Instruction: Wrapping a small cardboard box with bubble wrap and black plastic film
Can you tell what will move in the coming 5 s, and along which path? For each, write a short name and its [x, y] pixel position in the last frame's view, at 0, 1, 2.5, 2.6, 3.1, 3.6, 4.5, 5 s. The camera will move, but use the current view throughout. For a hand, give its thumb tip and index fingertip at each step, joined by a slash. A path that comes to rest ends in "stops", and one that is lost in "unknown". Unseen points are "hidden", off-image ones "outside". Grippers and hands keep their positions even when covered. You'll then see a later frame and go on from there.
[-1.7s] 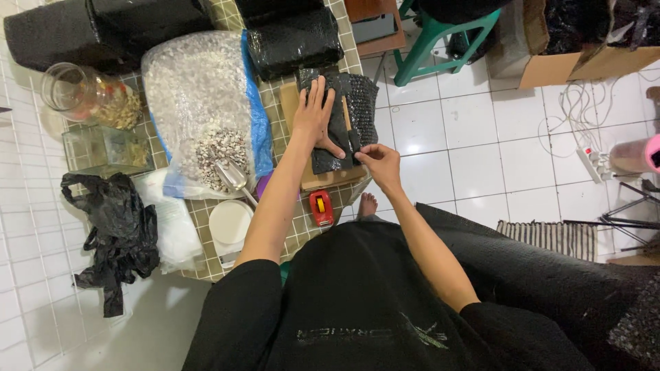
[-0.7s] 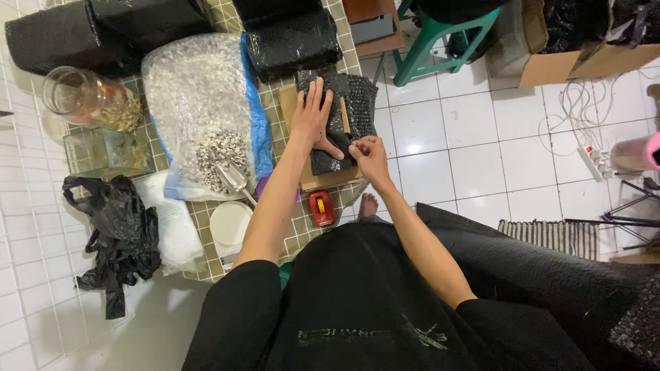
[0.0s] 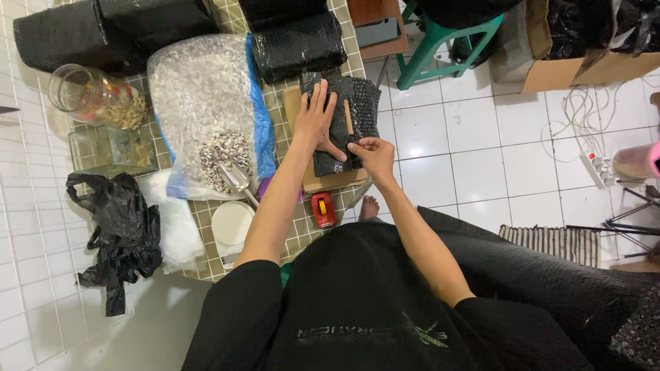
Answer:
black bubble wrap sheet: [364, 109] [365, 111] [366, 108] [365, 107] [365, 129] stops
left hand: [346, 162]/[335, 92] [347, 163]/[335, 94] [350, 160]/[338, 91] [340, 149]/[333, 92] [348, 160]/[336, 90] [347, 154]/[335, 88] stops
right hand: [348, 147]/[359, 142] [348, 147]/[352, 138] [349, 146]/[353, 139] [349, 145]/[352, 139] [343, 78]/[346, 74] [342, 84]/[349, 79] [339, 90]/[354, 77] [342, 88]/[356, 77]

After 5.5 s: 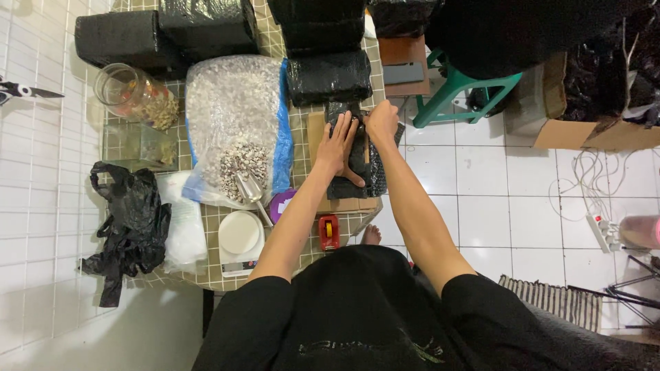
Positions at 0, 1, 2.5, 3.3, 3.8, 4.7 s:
black bubble wrap sheet: [377, 167] [378, 167] [388, 150] [411, 147] [396, 143] [407, 140]
left hand: [359, 186]/[357, 119] [348, 172]/[359, 118] [369, 188]/[367, 121] stops
right hand: [368, 119]/[372, 118] [364, 119]/[370, 118] [409, 166]/[397, 186] [420, 163]/[428, 145] [451, 121]/[405, 139] [388, 114]/[369, 110]

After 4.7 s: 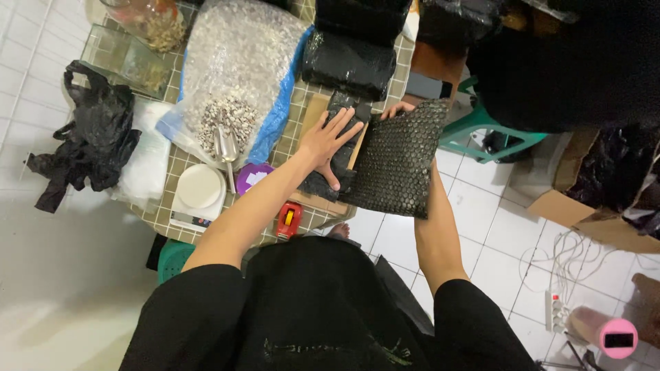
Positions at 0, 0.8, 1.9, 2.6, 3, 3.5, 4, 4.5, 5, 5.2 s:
small cardboard box in black wrap: [338, 146] [337, 152] [328, 147] [327, 153] [329, 160] [330, 161] [330, 161] [333, 157] [334, 149] [332, 147]
black bubble wrap sheet: [400, 160] [378, 148] [369, 142] [373, 142] [364, 138] [357, 134] [353, 138] [341, 141] [322, 142] [321, 141]
left hand: [341, 192]/[363, 123] [332, 166]/[358, 132] [336, 181]/[331, 180] [347, 198]/[339, 198] [347, 193]/[345, 195] [354, 195]/[354, 194] [391, 199]/[357, 197] [361, 191]/[353, 194] [345, 191]/[350, 214] [343, 189]/[348, 211]
right hand: [392, 126]/[376, 114] [356, 108]/[359, 103] [344, 104]/[347, 97] [345, 107]/[348, 101] [345, 106]/[346, 103] [348, 103]/[346, 99] [343, 105]/[346, 101] [344, 103]/[346, 98] [339, 103]/[341, 97] [343, 102]/[343, 93]

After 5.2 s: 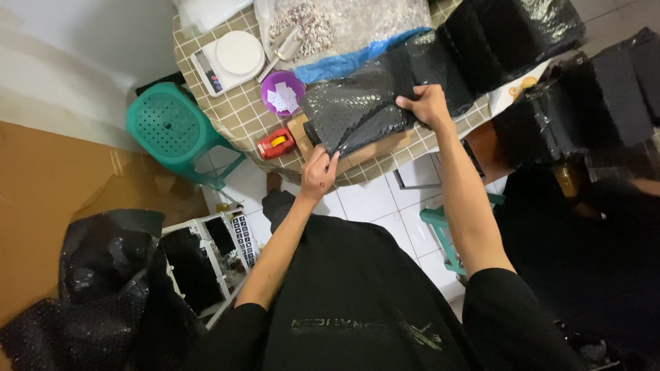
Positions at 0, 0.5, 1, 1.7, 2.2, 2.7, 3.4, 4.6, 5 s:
left hand: [339, 149]/[326, 169] [335, 145]/[321, 154] [332, 141]/[325, 157] [328, 131]/[323, 140] [328, 128]/[316, 143] [327, 121]/[309, 121] [321, 110]/[318, 110] [311, 114]/[310, 111] [309, 115]/[306, 112]
right hand: [400, 101]/[407, 95] [394, 105]/[394, 83] [394, 100]/[391, 84] [388, 89]/[390, 89] [387, 82]/[392, 90] [383, 81]/[394, 85] [385, 77]/[389, 83] [380, 133]/[386, 126] [393, 140]/[386, 132]

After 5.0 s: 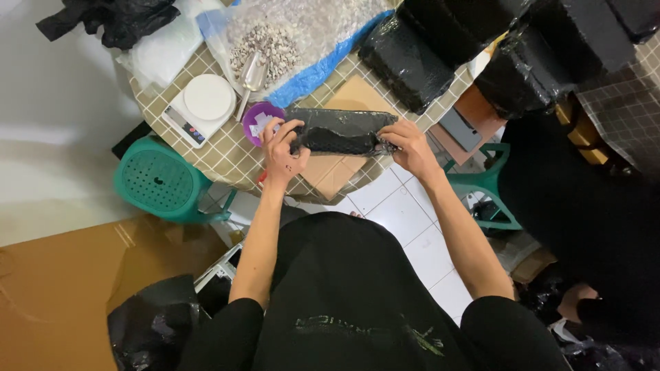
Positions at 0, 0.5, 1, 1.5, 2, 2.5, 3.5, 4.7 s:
left hand: [301, 147]/[297, 146] [300, 142]/[298, 145] [303, 141]/[294, 145] [297, 139]/[293, 129] [293, 131]/[291, 124] [295, 128]/[290, 115] [297, 132]/[310, 133] [308, 129]/[300, 111]
right hand: [388, 144]/[380, 139] [379, 140]/[382, 136] [379, 136]/[380, 125] [382, 129]/[385, 116] stops

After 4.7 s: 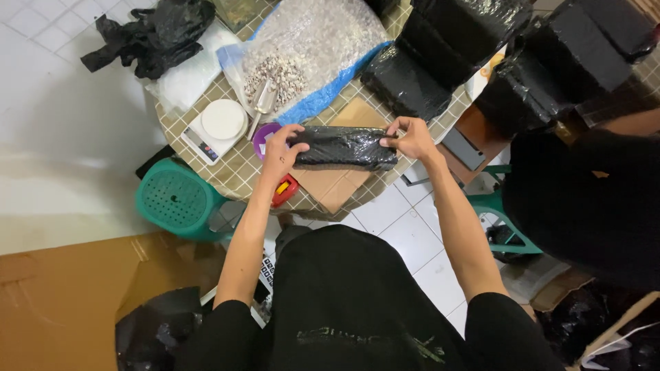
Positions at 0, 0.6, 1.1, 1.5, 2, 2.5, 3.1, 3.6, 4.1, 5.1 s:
left hand: [310, 145]/[303, 129] [308, 141]/[299, 125] [309, 140]/[313, 124] [309, 137]/[310, 123] [300, 136]/[319, 129] [304, 131]/[348, 140] [296, 133]/[350, 131] [303, 126]/[349, 138] [305, 126]/[350, 133] [308, 127]/[355, 130]
right hand: [381, 145]/[387, 133] [382, 142]/[385, 131] [381, 140]/[382, 124] [380, 139]/[382, 125] [377, 137]/[378, 123] [373, 134]/[373, 122] [374, 132]/[373, 120] [375, 130]/[373, 119] [391, 120]/[384, 105] [267, 185]/[270, 194]

